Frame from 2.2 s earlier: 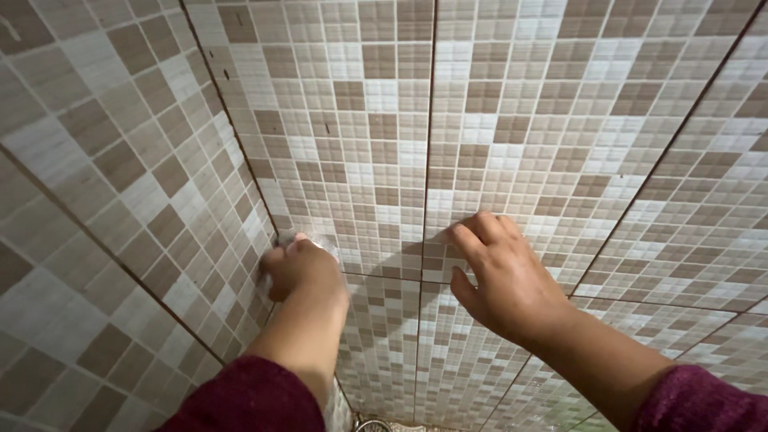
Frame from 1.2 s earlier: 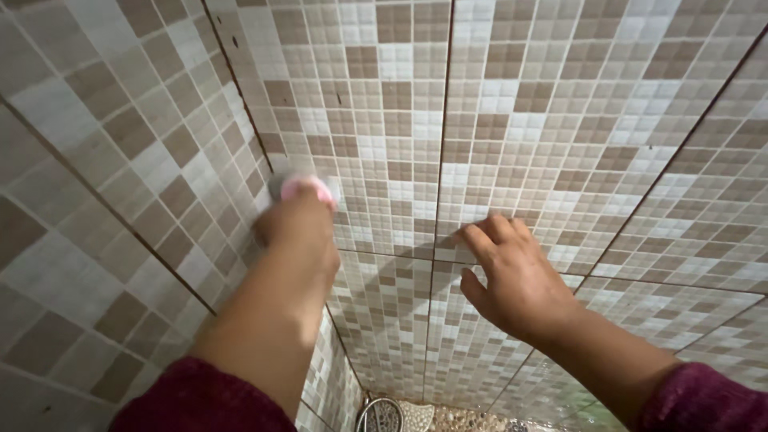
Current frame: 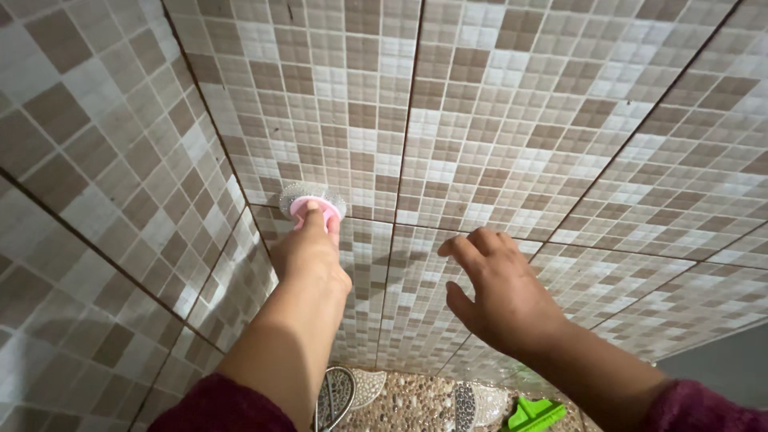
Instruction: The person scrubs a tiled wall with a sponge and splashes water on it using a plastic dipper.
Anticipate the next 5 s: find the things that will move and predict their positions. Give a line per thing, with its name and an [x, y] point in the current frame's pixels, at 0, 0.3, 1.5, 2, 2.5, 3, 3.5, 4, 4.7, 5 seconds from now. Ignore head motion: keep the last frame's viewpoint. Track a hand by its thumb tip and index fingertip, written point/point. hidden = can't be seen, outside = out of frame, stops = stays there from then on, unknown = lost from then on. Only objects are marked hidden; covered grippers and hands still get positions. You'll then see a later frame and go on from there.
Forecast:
round scrubber with pink handle: [313, 208] [324, 237] [319, 257] [277, 218] [253, 99] [314, 152] [381, 163] [523, 209] outside outside
left hand: [314, 201]/[315, 211] [326, 229]/[314, 239] [325, 256]/[329, 271] [275, 208]/[281, 213] [258, 84]/[267, 117] [321, 143]/[333, 176] [388, 158]/[382, 182] [536, 211]/[516, 220] outside/[751, 309] outside
right hand: [452, 288]/[445, 250] [450, 293]/[444, 255] [478, 303]/[475, 263] [476, 306]/[471, 265] [467, 312]/[461, 271] [465, 308]/[462, 268] [462, 278]/[475, 221] [547, 303]/[566, 229] outside outside

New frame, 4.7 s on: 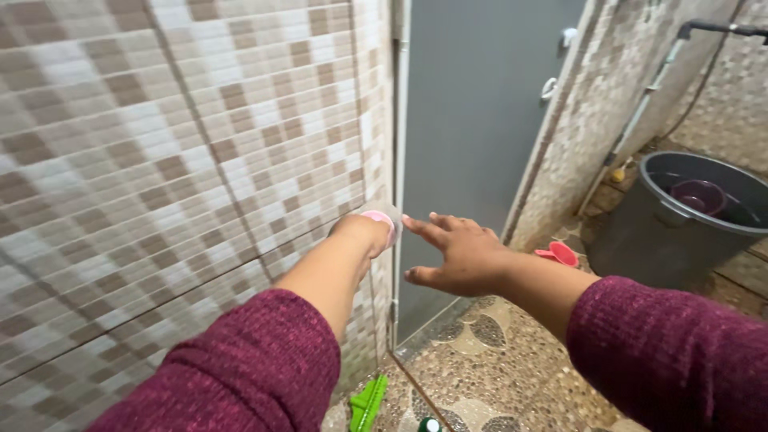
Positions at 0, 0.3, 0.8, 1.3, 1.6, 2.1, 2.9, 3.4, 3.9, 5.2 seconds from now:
round scrubber with pink handle: [379, 223] [432, 211] [497, 184] [525, 168] [544, 161] [560, 146] [603, 133] [609, 125] [614, 117] [613, 123]
left hand: [384, 222]/[374, 233] [436, 211]/[424, 221] [502, 183]/[488, 192] [531, 164]/[519, 173] [547, 155]/[535, 164] [566, 141]/[553, 149] [605, 130]/[593, 137] [610, 122]/[599, 129] [613, 113]/[604, 120] [612, 119]/[603, 125]
right hand: [409, 277]/[408, 217] [478, 261]/[476, 207] [536, 219]/[537, 179] [562, 184]/[563, 157] [573, 176]/[576, 153] [593, 163]/[594, 140] [635, 147]/[636, 125] [635, 136]/[636, 117] [638, 123]/[641, 107] [639, 132]/[645, 124]

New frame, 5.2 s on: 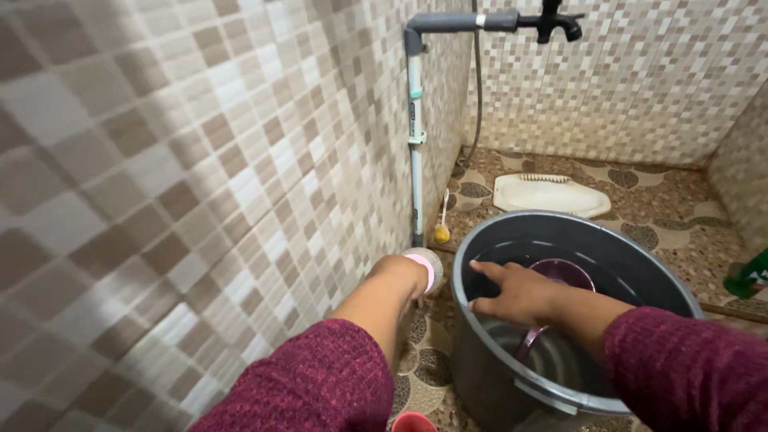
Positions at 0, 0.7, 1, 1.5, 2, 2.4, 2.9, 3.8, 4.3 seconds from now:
round scrubber with pink handle: [422, 269] [413, 268] [418, 268] [413, 266] [404, 260] [402, 257] [404, 261] [409, 255] [410, 246]
translucent pink plastic dipper: [564, 280] [564, 280] [564, 280] [564, 280] [564, 280] [564, 280] [577, 295] [544, 290] [528, 258]
left hand: [416, 268]/[407, 270] [416, 271]/[405, 272] [417, 271]/[405, 272] [418, 274]/[400, 277] [408, 268]/[405, 265] [361, 257]/[400, 261] [364, 255]/[402, 266] [369, 239]/[407, 260] [371, 223]/[411, 246]
right hand: [473, 309]/[476, 263] [528, 287]/[543, 273] [551, 290]/[566, 285] [580, 309]/[587, 317] [574, 307]/[574, 323] [580, 314]/[574, 326] [576, 319]/[582, 320] [574, 319]/[567, 337] [560, 281]/[555, 304]

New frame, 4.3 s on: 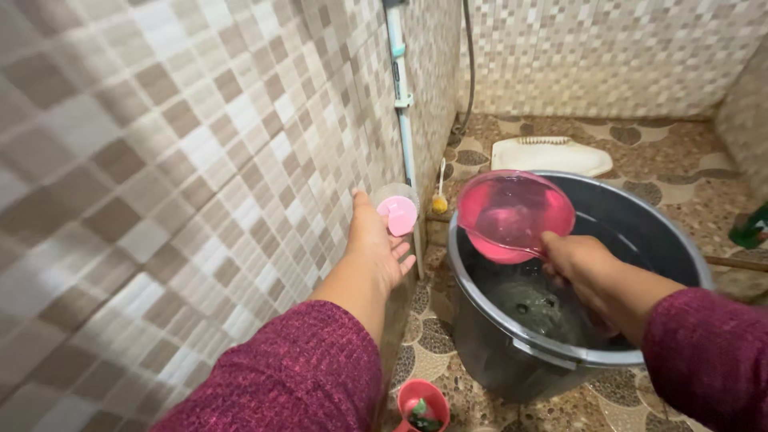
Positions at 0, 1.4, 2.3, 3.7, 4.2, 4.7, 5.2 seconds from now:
round scrubber with pink handle: [396, 211] [405, 243] outside hidden hidden hidden hidden
translucent pink plastic dipper: [515, 216] [582, 331] outside hidden hidden hidden hidden
left hand: [356, 191]/[398, 212] [358, 211]/[400, 234] outside/[314, 416] unknown
right hand: [546, 235]/[541, 258] [558, 241]/[564, 276] [539, 359]/[549, 406] unknown

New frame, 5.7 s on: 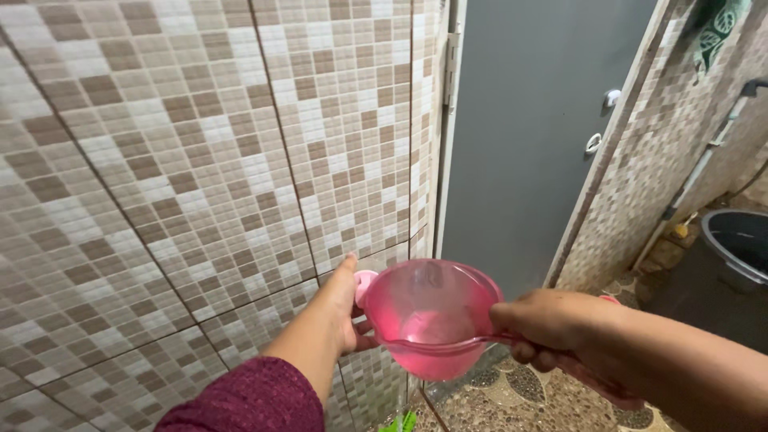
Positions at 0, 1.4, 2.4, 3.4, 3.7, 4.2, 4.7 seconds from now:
round scrubber with pink handle: [365, 286] [354, 248] [366, 221] [296, 261] [247, 259] [206, 282] [190, 307]
translucent pink plastic dipper: [432, 317] [444, 205] [423, 22] [375, 268] [205, 86] [265, 243] [261, 312]
left hand: [351, 255]/[376, 278] [337, 215]/[354, 241] [352, 193]/[364, 212] [270, 232]/[297, 257] [213, 236]/[246, 252] [176, 249]/[211, 271] [154, 285]/[190, 303]
right hand: [494, 322]/[509, 348] [515, 103]/[509, 128] outside [431, 232]/[427, 236] [271, 29]/[272, 36] [329, 199]/[324, 209] [317, 260]/[309, 276]

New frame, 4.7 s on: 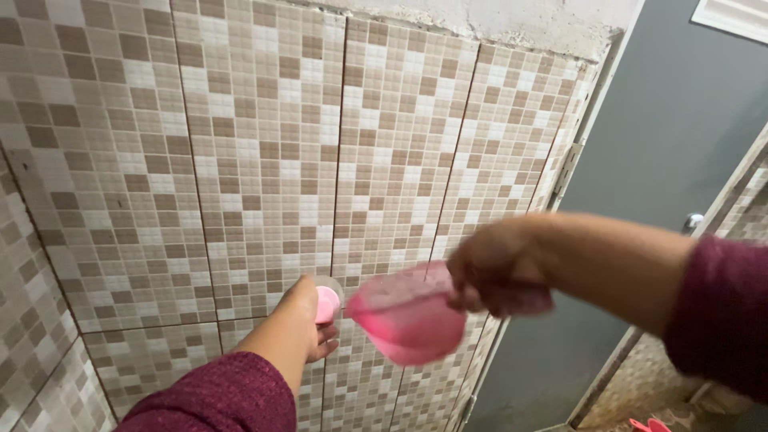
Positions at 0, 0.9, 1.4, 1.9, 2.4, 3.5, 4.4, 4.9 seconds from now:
round scrubber with pink handle: [325, 300] [298, 302] [273, 333] [248, 317] [225, 334] [172, 359] [181, 385] [178, 414]
translucent pink plastic dipper: [408, 314] [362, 283] [358, 343] [258, 137] [295, 320] [173, 130] [310, 404] [217, 289]
left hand: [311, 275]/[322, 297] [283, 275]/[296, 299] [245, 305]/[263, 330] [214, 293]/[240, 320] [197, 308]/[226, 327] [135, 335]/[165, 354] [145, 362]/[172, 385] [152, 396]/[176, 410]
right hand: [460, 286]/[451, 297] [414, 263]/[416, 273] [396, 318]/[394, 319] [290, 67]/[289, 105] [335, 280]/[332, 284] [203, 64]/[204, 87] [330, 361]/[328, 365] [243, 239]/[240, 244]

